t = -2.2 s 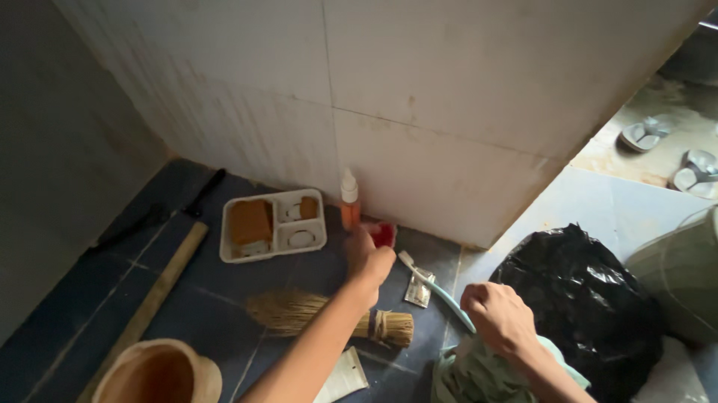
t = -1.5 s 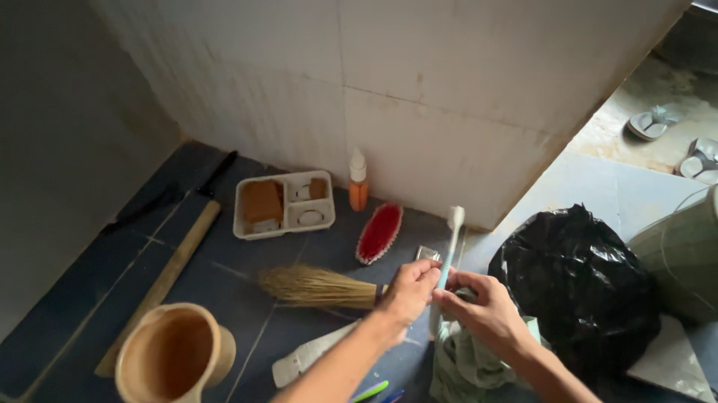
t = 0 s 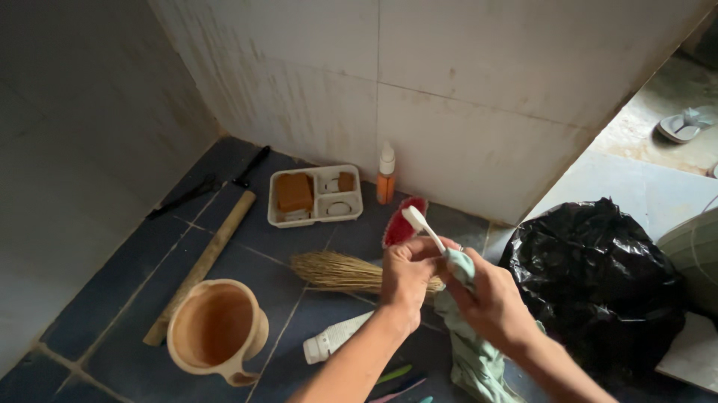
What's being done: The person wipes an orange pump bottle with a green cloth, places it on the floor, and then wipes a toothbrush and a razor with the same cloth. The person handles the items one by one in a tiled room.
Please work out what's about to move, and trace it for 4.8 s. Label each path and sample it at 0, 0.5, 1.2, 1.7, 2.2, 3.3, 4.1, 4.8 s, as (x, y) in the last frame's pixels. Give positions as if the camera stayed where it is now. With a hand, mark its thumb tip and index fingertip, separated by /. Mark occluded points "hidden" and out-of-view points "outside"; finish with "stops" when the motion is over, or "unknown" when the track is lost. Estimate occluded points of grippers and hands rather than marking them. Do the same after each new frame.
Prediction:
white and light blue toothbrush: (442, 250) (433, 247) (436, 238) (412, 244) (173, 284) (227, 241) (296, 180) (333, 199)
light green cloth: (471, 330) (466, 330) (461, 324) (475, 304) (444, 338) (489, 308) (504, 306) (500, 320)
beige plastic water dipper: (217, 328) (217, 328) (217, 328) (217, 328) (217, 328) (271, 270) (334, 206) (367, 227)
left hand: (451, 258)/(453, 248) (441, 248)/(441, 237) (441, 242)/(436, 228) (402, 236)/(401, 225) (188, 264)/(190, 257) (240, 239)/(235, 234) (309, 184)/(299, 183) (342, 205)/(335, 206)
right hand: (447, 279)/(451, 263) (439, 281)/(437, 260) (472, 252)/(459, 250) (499, 235)/(494, 220) (404, 259)/(413, 260) (489, 228)/(496, 223) (518, 231)/(526, 240) (514, 244)/(519, 244)

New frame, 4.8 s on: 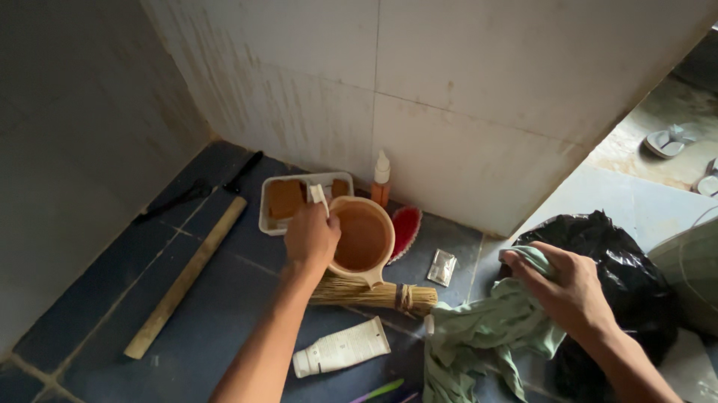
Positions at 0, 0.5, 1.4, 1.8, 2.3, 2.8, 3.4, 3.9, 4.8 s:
white and light blue toothbrush: (324, 207) (320, 227) (390, 219) (423, 220) (421, 227) (326, 199) (314, 221) (319, 223) (319, 223)
light green cloth: (491, 336) (485, 339) (467, 314) (454, 324) (447, 324) (472, 315) (472, 317) (480, 322) (504, 330)
beige plastic water dipper: (358, 237) (357, 248) (334, 255) (334, 255) (334, 255) (334, 255) (344, 241) (340, 243) (337, 239)
left hand: (333, 213)/(325, 215) (333, 225)/(321, 230) (403, 197)/(405, 209) (428, 213)/(442, 227) (424, 227)/(429, 224) (333, 201)/(331, 194) (317, 230)/(305, 205) (316, 224)/(288, 209) (354, 355)/(367, 340)
right hand: (507, 258)/(511, 259) (499, 262)/(507, 270) (490, 274)/(487, 204) (435, 265)/(441, 225) (451, 273)/(444, 232) (485, 266)/(478, 218) (487, 272)/(482, 230) (505, 265)/(504, 230) (526, 280)/(525, 250)

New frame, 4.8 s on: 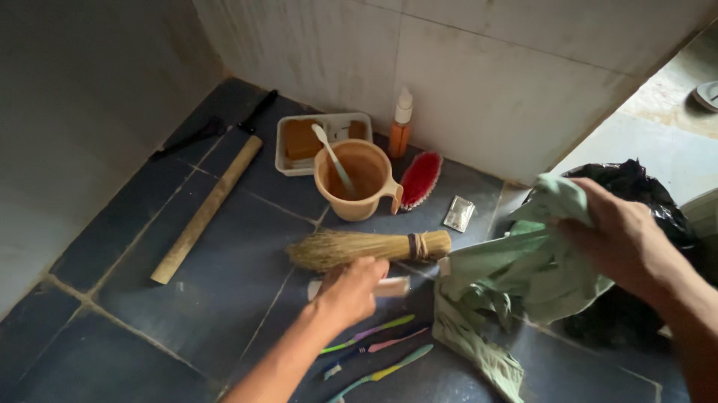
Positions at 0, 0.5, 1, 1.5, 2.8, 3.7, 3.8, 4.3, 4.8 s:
light green cloth: (522, 271) (531, 266) (507, 236) (483, 269) (504, 233) (521, 313) stops
white and orange tube: (365, 288) (477, 251) (499, 299) (478, 262) (493, 272) outside outside outside outside
left hand: (368, 291)/(380, 278) (458, 214)/(459, 216) (484, 233)/(523, 250) (451, 217)/(468, 209) (495, 218)/(512, 222) (659, 242)/(668, 260) (692, 253)/(697, 267) outside (653, 188)/(659, 182)
right hand: (552, 221)/(554, 192) (555, 229)/(556, 198) (506, 238)/(528, 210) (476, 279)/(478, 248) (502, 241)/(509, 191) outside outside outside outside

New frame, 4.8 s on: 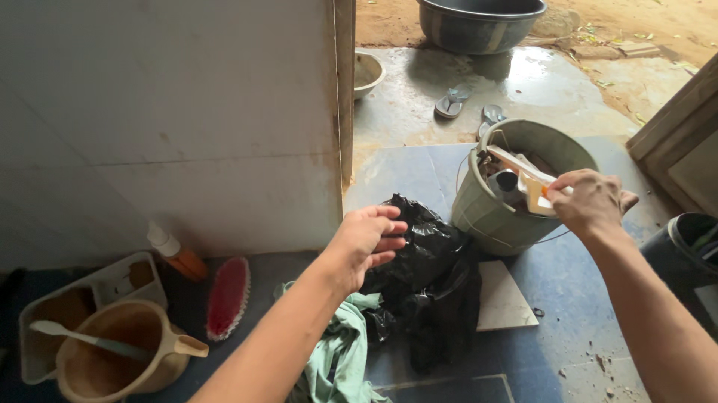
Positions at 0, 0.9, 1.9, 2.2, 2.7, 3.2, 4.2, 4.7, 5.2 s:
light green cloth: (337, 347) (313, 352) (325, 374) (328, 305) (309, 297) (309, 297) (309, 297) (309, 297) (299, 309)
white and orange tube: (530, 174) (505, 174) stops
black plastic bag: (421, 269) (401, 257) (387, 210) stops
white tile piece: (503, 298) (503, 298) (475, 297) (477, 295) (388, 322) (353, 342) outside outside outside
black razor: hidden hidden hidden hidden (498, 312) (487, 305) (364, 339) (266, 371) (234, 363)
left hand: (389, 225)/(397, 214) (317, 291)/(317, 279) (315, 346)/(337, 327) (300, 257)/(305, 233) (382, 316)/(389, 316) (338, 336)/(339, 327) outside (288, 348)/(301, 345) (257, 372)/(267, 341)
right hand: (549, 191)/(549, 188) (447, 253)/(440, 244) (452, 308)/(507, 269) (455, 318)/(502, 278) (378, 357)/(423, 300) (505, 312)/(499, 292) (375, 345)/(374, 332) (316, 357)/(312, 348) (339, 291)/(340, 278)

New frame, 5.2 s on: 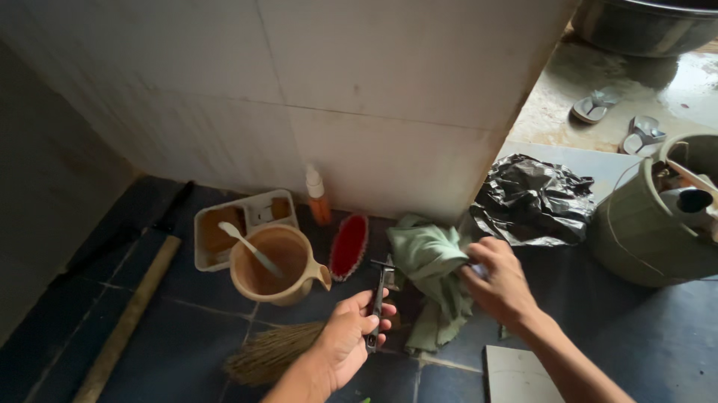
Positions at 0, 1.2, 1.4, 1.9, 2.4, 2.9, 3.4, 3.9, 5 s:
light green cloth: (434, 274) (453, 325) (431, 346) (463, 329) (441, 351) (441, 350) (436, 348) (438, 335) (438, 344)
black razor: (378, 302) (415, 289) (399, 278) (388, 269) (397, 261) (405, 274) (395, 277) (389, 288) (391, 291)
left hand: (379, 319)/(389, 295) (420, 305)/(421, 288) (410, 294)/(409, 280) (394, 274)/(393, 265) (414, 279)/(413, 271) (419, 286)/(419, 279) (414, 294)/(411, 286) (390, 287)/(390, 276) (397, 293)/(387, 277)
right hand: (466, 270)/(468, 258) (467, 306)/(471, 268) (434, 323)/(432, 294) (508, 296)/(488, 284) (440, 311)/(446, 289) (456, 319)/(461, 305) (436, 315)/(435, 300) (454, 302)/(440, 290) (450, 297)/(448, 316)

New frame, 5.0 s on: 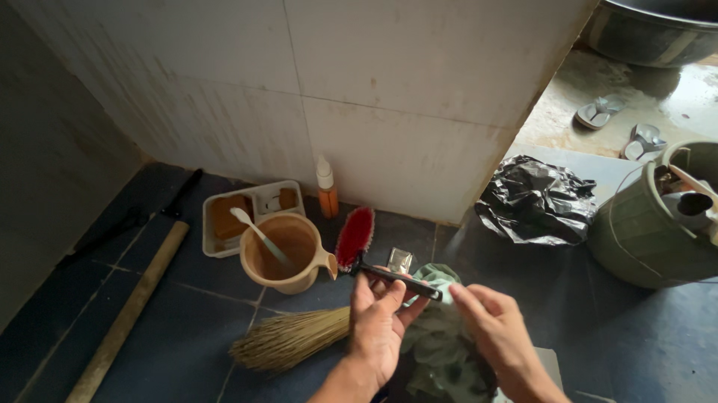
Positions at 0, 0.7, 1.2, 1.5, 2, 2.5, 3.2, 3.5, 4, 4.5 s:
light green cloth: (441, 334) (431, 338) (443, 331) (457, 323) (448, 331) (434, 337) (434, 338) (441, 337) (427, 343) (427, 348)
black razor: (397, 280) (381, 275) (388, 277) (385, 280) (388, 277) (390, 269) (384, 269) (376, 272) (374, 266) (382, 263)
left hand: (401, 284)/(391, 269) (398, 282)/(387, 273) (391, 281)/(385, 267) (387, 280)/(381, 274) (390, 281)/(379, 267) (400, 278)/(389, 258) (395, 274)/(382, 260) (383, 275)/(369, 255) (392, 273)/(378, 251) (401, 276)/(389, 265)
right hand: (452, 290)/(450, 308) (424, 314)/(429, 294) (449, 287)/(455, 292) (488, 269)/(481, 286) (468, 273)/(460, 281) (429, 293)/(423, 297) (447, 291)/(450, 286) (457, 278)/(445, 276) (411, 312)/(421, 287) (428, 314)/(425, 289)

